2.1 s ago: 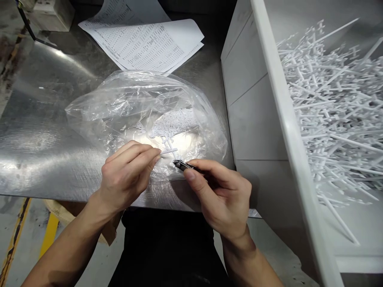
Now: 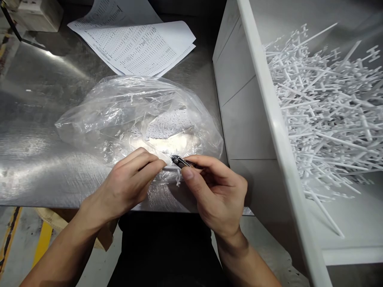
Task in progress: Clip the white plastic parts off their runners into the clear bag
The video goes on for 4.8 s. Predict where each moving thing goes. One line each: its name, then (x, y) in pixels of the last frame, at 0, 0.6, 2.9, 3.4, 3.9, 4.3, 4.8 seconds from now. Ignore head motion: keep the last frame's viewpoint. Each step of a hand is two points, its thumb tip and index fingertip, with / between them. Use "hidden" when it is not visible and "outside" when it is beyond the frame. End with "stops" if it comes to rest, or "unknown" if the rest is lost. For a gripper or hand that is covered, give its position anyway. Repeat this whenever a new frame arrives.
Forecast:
metal nail clippers: (183, 163) (192, 166) hidden (194, 165) (175, 170) (171, 173) (174, 177)
white plastic runner: (172, 168) (171, 159) (42, 230) hidden hidden hidden hidden
left hand: (151, 167)/(165, 170) (153, 163)/(162, 163) (46, 237)/(42, 236) unknown
right hand: (178, 167)/(182, 161) (188, 163)/(189, 165) unknown

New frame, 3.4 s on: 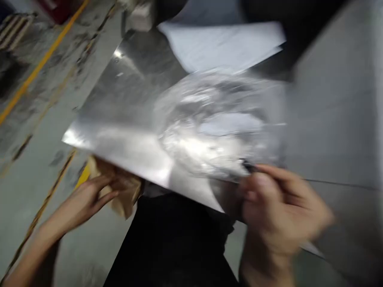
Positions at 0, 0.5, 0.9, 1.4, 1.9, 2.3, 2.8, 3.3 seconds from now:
metal nail clippers: (250, 167) (229, 166) (224, 168) (230, 171) (225, 172) (228, 169) (222, 167) hidden
right hand: (242, 172)/(245, 170) (221, 171)/(223, 161) (218, 171)/(217, 161) (230, 178)/(222, 165) (222, 177)/(219, 164) (226, 174)/(223, 167) (218, 169)/(219, 161) unknown

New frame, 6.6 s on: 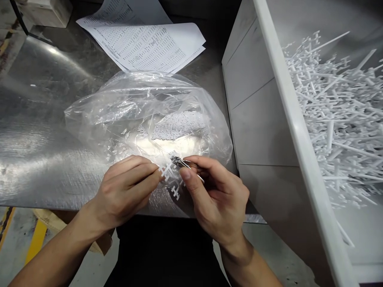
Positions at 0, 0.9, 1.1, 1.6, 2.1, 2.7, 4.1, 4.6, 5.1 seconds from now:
metal nail clippers: (183, 165) (180, 169) (179, 169) (182, 164) (192, 172) (191, 174) (195, 173) (190, 164) (186, 167)
white plastic runner: (171, 175) (171, 171) (171, 172) (173, 171) (170, 167) (170, 168) (165, 161) (171, 175) (173, 177)
left hand: (155, 174)/(162, 181) (156, 171)/(165, 176) (157, 170)/(166, 177) (158, 171)/(166, 176) (159, 168)/(160, 172) (161, 170)/(162, 172) (157, 164)/(158, 171) (158, 172)/(163, 180) (160, 171)/(163, 179)
right hand: (181, 169)/(182, 162) (175, 173)/(177, 167) (175, 174)/(179, 167) (181, 165)/(180, 167) (191, 175)/(194, 171) (189, 178)/(190, 173) (194, 178)/(195, 173) (190, 167)/(191, 163) (183, 173)/(187, 166)

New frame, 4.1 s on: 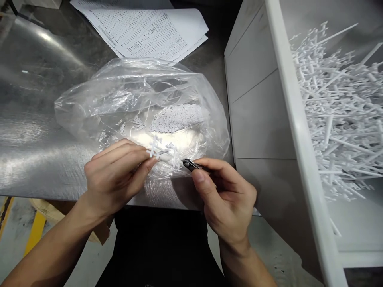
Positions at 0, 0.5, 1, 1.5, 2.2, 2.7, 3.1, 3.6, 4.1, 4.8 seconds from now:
metal nail clippers: (192, 166) (188, 156) (183, 159) (184, 159) (186, 154) (178, 162) (178, 157) (189, 167) (187, 168) (180, 171)
white plastic runner: (163, 153) (168, 167) (170, 169) (171, 171) (173, 166) (171, 166) (172, 166) (165, 159) (166, 162) (160, 152)
left hand: (155, 156)/(156, 163) (156, 164)/(160, 171) (157, 163)/(160, 171) (159, 166)/(160, 175) (160, 165)/(161, 171) (157, 164)/(161, 172) (158, 165)/(161, 172) (153, 159)/(153, 166) (155, 161)/(155, 166) (152, 155)/(155, 162)
right hand: (191, 170)/(193, 165) (188, 158)/(189, 155) (181, 165)/(185, 158) (181, 164)/(184, 157) (186, 155)/(186, 155) (173, 168)/(178, 161) (179, 160)/(178, 159) (188, 171)/(190, 164) (184, 171)/(186, 165) (176, 175)/(179, 168)

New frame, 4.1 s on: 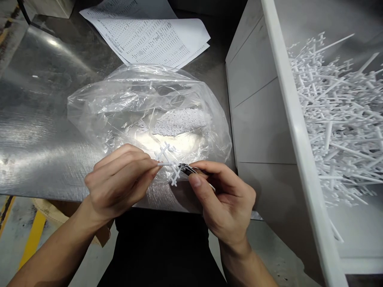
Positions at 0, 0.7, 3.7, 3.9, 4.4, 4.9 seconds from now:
metal nail clippers: (190, 171) (183, 174) (220, 180) (226, 170) (214, 167) (202, 179)
white plastic runner: (170, 164) (164, 155) hidden hidden hidden hidden
white plastic runner: hidden hidden hidden (200, 199) (197, 189) (173, 192)
right hand: (187, 174)/(189, 168) (179, 177)/(182, 171) (214, 187)/(208, 176) (241, 174)/(218, 165) (222, 174)/(208, 160) (214, 205)/(195, 169)

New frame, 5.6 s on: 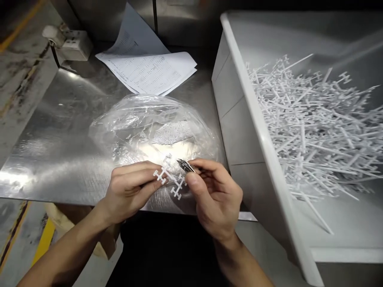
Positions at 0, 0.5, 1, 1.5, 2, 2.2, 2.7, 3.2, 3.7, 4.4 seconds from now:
metal nail clippers: (186, 167) (184, 169) (186, 162) (182, 169) (182, 168) (181, 167) (191, 169) (189, 172) (184, 175) (185, 168)
white plastic runner: (170, 175) (174, 179) (178, 173) (177, 174) (177, 173) (177, 174) (172, 167) (173, 168) (170, 165) (173, 162)
left hand: (165, 178)/(172, 180) (168, 182)/(175, 183) (169, 177)/(174, 177) (169, 175)/(174, 175) (169, 174)/(177, 176) (168, 174)/(177, 177) (167, 169)/(169, 168) (165, 172)/(166, 172) (165, 165)/(169, 166) (166, 164)/(171, 163)
right hand: (188, 171)/(190, 163) (182, 174)/(184, 166) (186, 164)/(184, 162) (179, 171)/(181, 166) (180, 171)/(181, 166) (179, 170)/(180, 165) (189, 169)/(189, 167) (187, 174)/(188, 169) (183, 175)/(185, 172) (187, 167)/(186, 167)

